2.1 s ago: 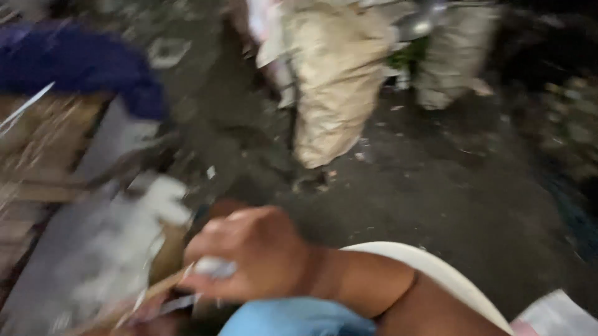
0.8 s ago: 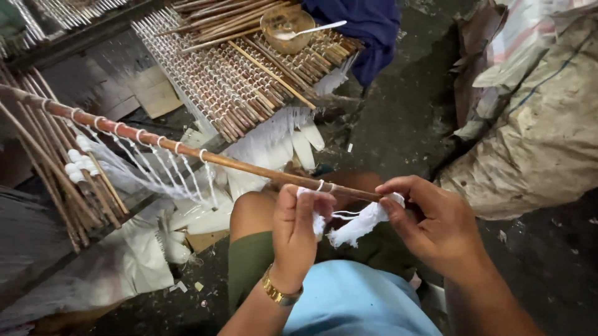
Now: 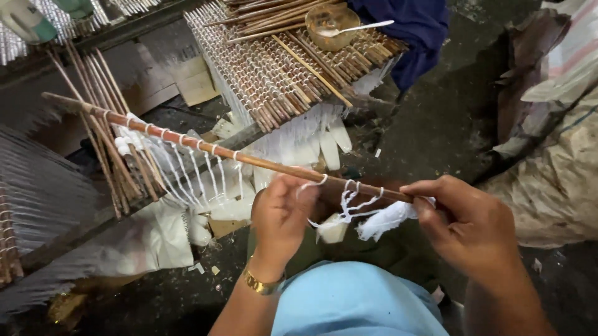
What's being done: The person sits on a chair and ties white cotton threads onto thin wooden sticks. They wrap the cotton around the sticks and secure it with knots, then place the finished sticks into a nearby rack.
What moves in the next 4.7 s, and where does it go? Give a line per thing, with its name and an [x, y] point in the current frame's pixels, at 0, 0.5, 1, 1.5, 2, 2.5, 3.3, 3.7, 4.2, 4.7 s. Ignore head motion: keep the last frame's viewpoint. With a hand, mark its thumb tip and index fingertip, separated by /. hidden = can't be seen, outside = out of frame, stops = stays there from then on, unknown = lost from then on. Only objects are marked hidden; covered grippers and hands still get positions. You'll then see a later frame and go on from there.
wooden stick with hanging threads: [229, 154] [222, 145] [262, 146] [243, 151] [216, 158] [208, 149] [209, 147] [216, 139] [215, 138] [232, 147]
white cotton thread bundle: [391, 216] [373, 216] [396, 194] [393, 209] [390, 227] [401, 227] [396, 224] [391, 220] [390, 223] [383, 223]
left hand: [312, 189]/[319, 184] [298, 176]/[310, 182] [273, 168]/[278, 181] [277, 204]/[287, 211] [365, 200]/[383, 193] [385, 225]/[383, 209] [380, 215]/[387, 211] [384, 219]/[382, 208] [373, 208]/[380, 208] [330, 194]/[341, 188]
right hand: [418, 203]/[404, 193] [390, 198]/[385, 190] [421, 181]/[420, 178] unknown

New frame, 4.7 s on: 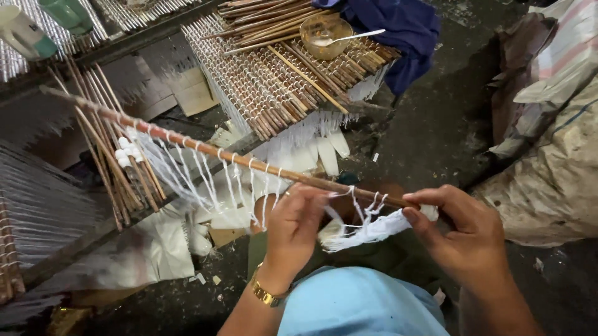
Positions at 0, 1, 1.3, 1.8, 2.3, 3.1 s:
wooden stick with hanging threads: [229, 156] [245, 150] [274, 125] [284, 125] [275, 137] [287, 142]
white cotton thread bundle: [378, 227] [388, 213] [414, 213] [437, 207] [427, 227] [430, 228]
left hand: [325, 199]/[336, 193] [304, 180]/[311, 197] [296, 190]/[305, 214] [364, 235]/[379, 214] [368, 201]/[379, 164] [317, 185]/[328, 155]
right hand: [408, 210]/[409, 201] [410, 197]/[411, 192] [449, 178]/[450, 170] [461, 179]/[464, 173] [456, 195]/[460, 191] [465, 194]/[464, 186]

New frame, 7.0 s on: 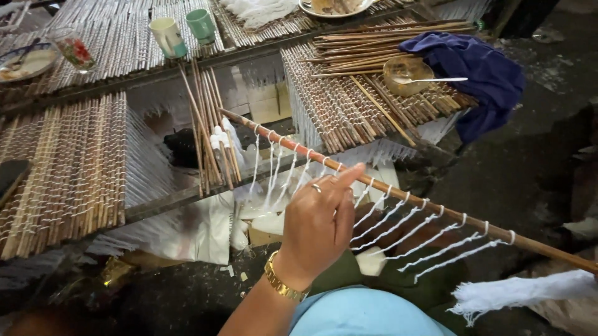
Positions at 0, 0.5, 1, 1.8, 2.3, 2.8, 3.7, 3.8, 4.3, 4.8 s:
wooden stick with hanging threads: hidden [329, 173] [283, 169] [293, 156] [292, 151] [281, 163] [261, 195] [266, 198] [253, 163] [249, 153]
white cotton thread bundle: hidden [486, 267] [437, 250] [439, 253] [443, 253] [423, 248] [463, 279] [428, 276] stops
left hand: [347, 193]/[360, 167] [463, 279]/[460, 250] [412, 228]/[423, 227] [413, 229]/[426, 234] [431, 242]/[432, 239] [409, 227]/[419, 230] [297, 204]/[305, 197] [309, 212]/[318, 203] [415, 212]/[431, 239] [385, 208]/[392, 212]

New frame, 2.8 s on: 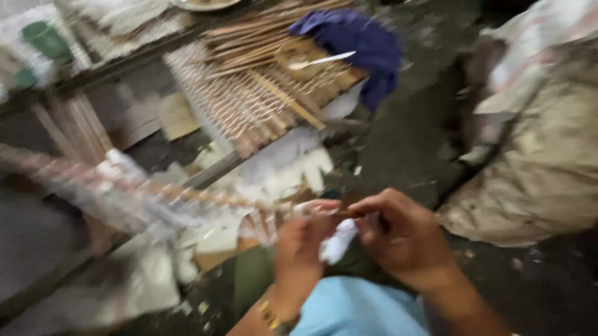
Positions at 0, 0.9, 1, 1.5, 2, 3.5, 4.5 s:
wooden stick with hanging threads: [173, 191] [155, 237] [162, 238] [122, 208] [124, 193] [112, 157] hidden
white cotton thread bundle: [338, 238] [394, 239] [364, 249] stops
left hand: [328, 215]/[340, 213] [202, 233]/[214, 218] [218, 238]/[232, 220] [321, 205]/[346, 224] [299, 205]/[308, 206] [265, 193]/[276, 204] [288, 226]/[296, 229]
right hand: [361, 220]/[354, 213] [343, 251]/[335, 248] [341, 239]/[333, 233] [324, 214]/[316, 197] [331, 197]/[337, 192] [338, 187]/[311, 173] outside

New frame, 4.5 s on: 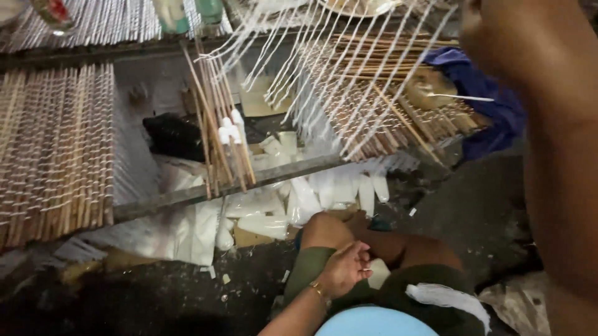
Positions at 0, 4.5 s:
white cotton thread bundle: [448, 298] [467, 298]
left hand: [360, 243]/[366, 249] [413, 296]/[416, 292]
right hand: [470, 7]/[474, 7] outside

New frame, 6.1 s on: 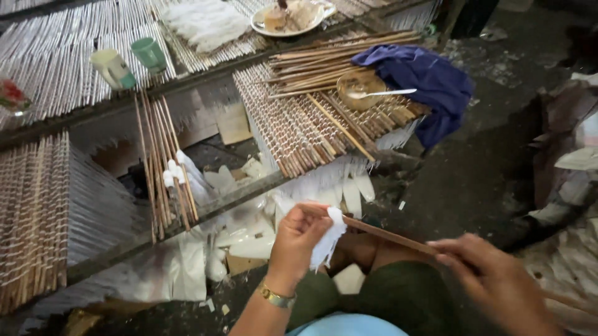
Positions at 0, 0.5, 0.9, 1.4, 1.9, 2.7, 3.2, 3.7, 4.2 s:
white cotton thread bundle: [327, 238] [369, 252] [399, 260] [394, 250] [379, 259] [389, 253] [387, 253] [377, 264] [373, 259]
plain light-brown wooden stick: [458, 259] [468, 259] [378, 236] [357, 229] [353, 226] [340, 230] [345, 231] [345, 232] [361, 233]
left hand: [329, 219]/[327, 214] [339, 223]/[352, 224] [321, 215]/[340, 214] [377, 254]/[379, 252] [348, 233]/[360, 218] [375, 261]/[376, 262] [379, 262]/[377, 257] [376, 258]/[377, 252] [333, 230]/[346, 233]
right hand: [442, 261]/[430, 247] [382, 243]/[376, 230] [422, 240]/[406, 230] [421, 250]/[402, 229] [402, 241]/[396, 230] [381, 252]/[394, 248] [390, 248]/[395, 243] [393, 245]/[382, 237] [392, 248]/[394, 240]

